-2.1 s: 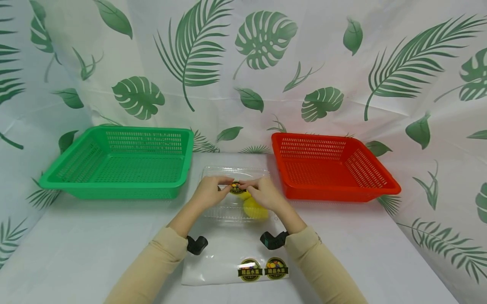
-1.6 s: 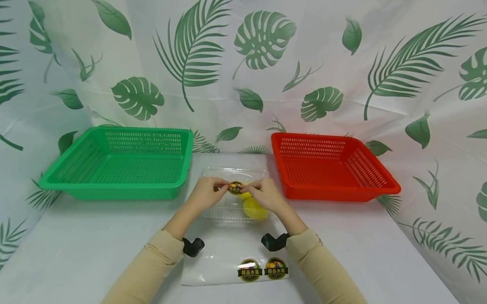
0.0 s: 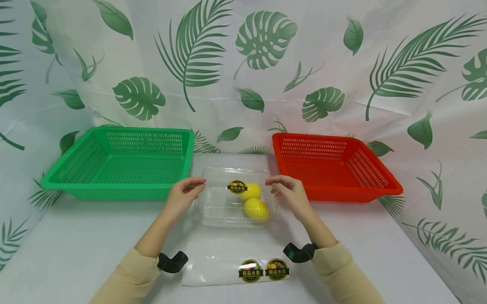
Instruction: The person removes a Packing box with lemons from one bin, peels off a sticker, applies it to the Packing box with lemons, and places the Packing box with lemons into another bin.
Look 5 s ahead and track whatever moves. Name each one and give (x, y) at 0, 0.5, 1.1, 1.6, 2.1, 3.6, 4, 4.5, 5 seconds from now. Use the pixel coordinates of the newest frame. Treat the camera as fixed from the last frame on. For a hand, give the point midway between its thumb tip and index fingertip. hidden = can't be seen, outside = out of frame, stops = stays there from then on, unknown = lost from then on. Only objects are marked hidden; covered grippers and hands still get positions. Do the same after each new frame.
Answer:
clear plastic box of lemons with a sticker: (237, 198) (237, 198) (237, 198) (237, 198) (237, 198) (243, 188) (248, 180) (261, 169) (273, 160)
left hand: (213, 183) (209, 189) (209, 187) (213, 188) (214, 187) (214, 176) (218, 167) (230, 155) (245, 146)
right hand: (278, 181) (299, 181) (334, 180) (360, 182) (375, 188) (379, 185) stops

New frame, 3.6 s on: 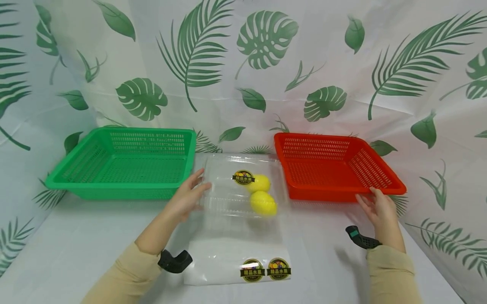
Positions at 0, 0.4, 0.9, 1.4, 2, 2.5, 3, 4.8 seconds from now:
clear plastic box of lemons with a sticker: (244, 187) (249, 180) (262, 168) (274, 159) (295, 151) (308, 150) (327, 156) (325, 167)
left hand: (216, 175) (219, 166) (232, 155) (246, 145) (267, 137) (281, 137) (299, 143) (314, 160)

